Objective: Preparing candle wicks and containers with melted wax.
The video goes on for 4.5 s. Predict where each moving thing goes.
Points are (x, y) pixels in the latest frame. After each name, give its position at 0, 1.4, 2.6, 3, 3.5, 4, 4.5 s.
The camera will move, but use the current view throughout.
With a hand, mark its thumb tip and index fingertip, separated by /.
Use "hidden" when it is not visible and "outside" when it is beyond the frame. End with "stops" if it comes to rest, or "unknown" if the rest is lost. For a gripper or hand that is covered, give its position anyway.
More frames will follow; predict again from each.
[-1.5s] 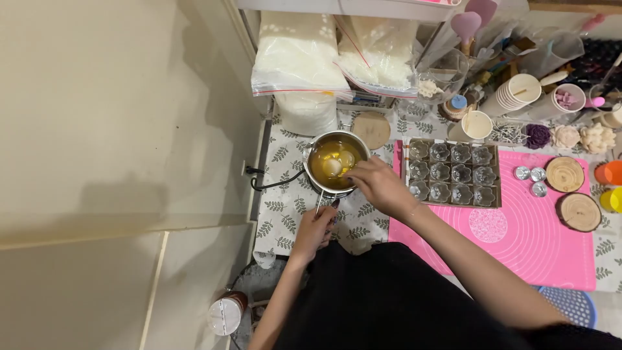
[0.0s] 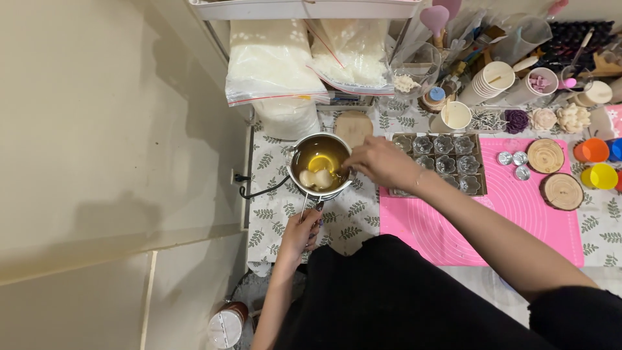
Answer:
small metal spoon: (340, 172) (315, 162) (320, 171) (315, 169) (324, 162) (311, 168) (314, 166)
right hand: (352, 171)/(346, 169) (323, 166)/(317, 161) (335, 176)/(326, 169) (324, 173)/(319, 168) (338, 163)/(335, 157) (320, 171)/(317, 165) (320, 168)/(320, 164)

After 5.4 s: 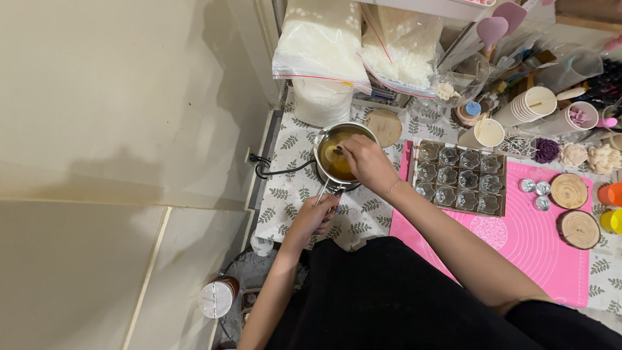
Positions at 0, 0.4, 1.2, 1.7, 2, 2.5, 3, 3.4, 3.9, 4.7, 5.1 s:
small metal spoon: (340, 149) (342, 150) (341, 143) (358, 156) (354, 153) (355, 153) (359, 159) (429, 151) (500, 143) (496, 148) (496, 148)
left hand: (337, 198)/(334, 209) (336, 197)/(332, 210) (334, 198)/(329, 210) (335, 198)/(331, 211) (335, 198)/(330, 212) (335, 198)/(330, 211) (326, 197)/(329, 200) (333, 208)/(310, 177) (402, 191)/(383, 169) (522, 196)/(516, 193) (594, 181)/(580, 155)
right hand: (345, 152)/(343, 146) (348, 145)/(347, 143) (353, 151)/(346, 145) (370, 156)/(367, 150) (365, 157)/(362, 149) (367, 157)/(363, 148) (378, 168)/(373, 159) (490, 178)/(482, 170) (536, 139)/(528, 141) outside outside

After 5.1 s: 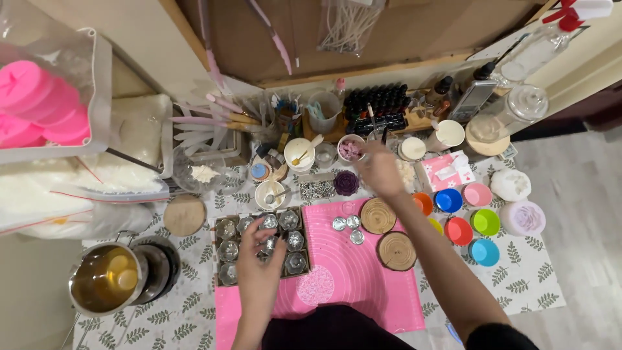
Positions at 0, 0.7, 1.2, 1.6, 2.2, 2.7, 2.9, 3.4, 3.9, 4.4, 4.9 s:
small metal spoon: (278, 195) (278, 195) (278, 195) (278, 195) (278, 195) (278, 195) (278, 195) (274, 200) (260, 203) (275, 206) outside
clear plastic beaker: hidden (332, 153) (267, 228) outside outside outside outside (119, 344) (99, 320) (79, 341) outside
left hand: (281, 242)/(261, 220) (254, 259)/(232, 238) (224, 280)/(217, 259) outside/(130, 344) outside outside outside (139, 345)/(99, 317) (64, 302)/(119, 302) outside/(111, 304) outside
right hand: (355, 161)/(360, 144) (326, 166)/(335, 139) (281, 214)/(262, 201) outside/(102, 331) outside (248, 241)/(262, 217) (280, 212)/(291, 196) (278, 195)/(281, 191) (266, 200)/(265, 195) (289, 205)/(278, 208) outside

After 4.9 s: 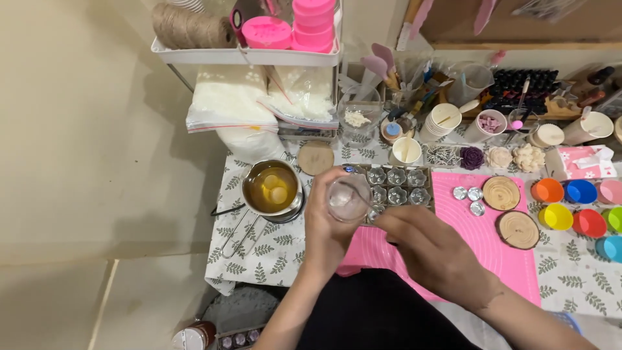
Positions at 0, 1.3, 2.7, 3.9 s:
small metal spoon: (367, 203) (343, 231) (369, 8) (317, 219)
clear plastic beaker: (348, 197) (329, 228) (347, 117) (321, 206)
left hand: (371, 209)/(345, 173) (356, 227)/(328, 206) (320, 78)/(377, 109) (343, 225)/(333, 184)
right hand: (396, 234)/(384, 219) (365, 241)/(355, 233) outside/(355, 2) (328, 227)/(328, 220)

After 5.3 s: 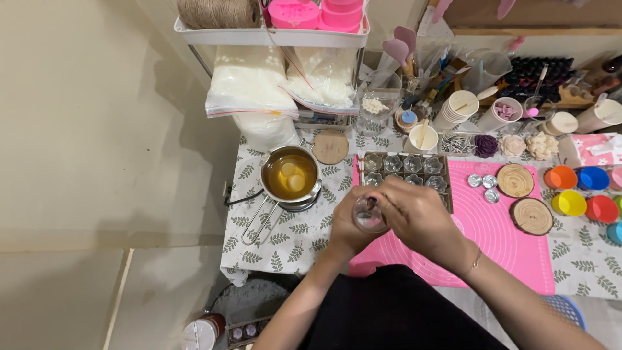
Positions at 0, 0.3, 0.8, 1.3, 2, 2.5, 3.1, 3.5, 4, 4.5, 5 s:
small metal spoon: (371, 206) (367, 197) (370, 189) (384, 209) (365, 194) (360, 197) (345, 199) (332, 180) (308, 160) (302, 187) (305, 189)
clear plastic beaker: (369, 213) (356, 200) (363, 192) (363, 201) (352, 192) (343, 198) (338, 198) (308, 181) (264, 230) (208, 227) (224, 222)
left hand: (393, 219)/(379, 195) (381, 206)/(361, 182) (379, 192)/(360, 171) (387, 199)/(362, 178) (379, 187)/(348, 170) (366, 197)/(342, 176) (356, 187)/(331, 177) (324, 181)/(302, 165) (283, 222)/(265, 213) (229, 218)/(208, 212) (246, 213)/(225, 207)
right hand: (376, 199)/(372, 199) (374, 194)/(371, 191) (382, 185)/(383, 185) (384, 198)/(388, 195) (371, 213)/(374, 201) (369, 205)/(370, 202) (366, 200)/(357, 200) (363, 163)/(349, 172) (341, 164)/(328, 167) (322, 217)/(315, 202) (328, 218)/(317, 202)

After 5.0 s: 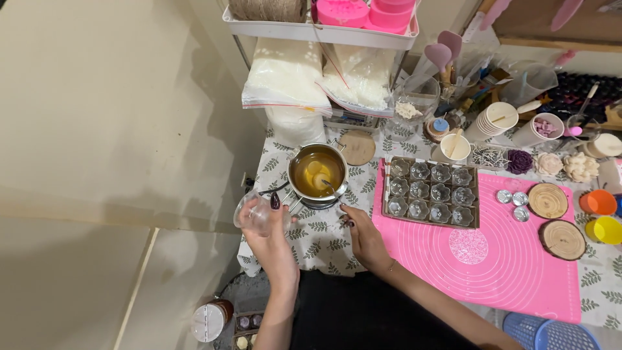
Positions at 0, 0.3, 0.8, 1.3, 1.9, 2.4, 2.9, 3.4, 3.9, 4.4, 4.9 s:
small metal spoon: (332, 191) (329, 194) (342, 173) (334, 168) (331, 164) (333, 167) (329, 167) (331, 167) (329, 169) (325, 172) (325, 172)
clear plastic beaker: (256, 214) (262, 210) (267, 213) (276, 205) (274, 204) (280, 210) (293, 212) (301, 216) (299, 215) (337, 218) (477, 176)
left hand: (278, 208)/(257, 200) (284, 206)/(263, 197) (288, 213)/(258, 200) (281, 214)/(262, 189) (279, 215)/(263, 186) (292, 225)/(267, 191) (308, 230)/(281, 194) (314, 232)/(289, 195) (314, 230)/(288, 197) (349, 234)/(324, 201) (484, 194)/(469, 155)
right hand: (353, 223)/(344, 205) (354, 221)/(344, 205) (370, 174)/(359, 173) (351, 158)/(347, 158) (346, 160)/(345, 151) (349, 159)/(350, 157) (351, 158)/(349, 156) (348, 162)/(350, 155) (348, 162)/(352, 155) (439, 202)/(437, 199) (523, 237)/(507, 232)

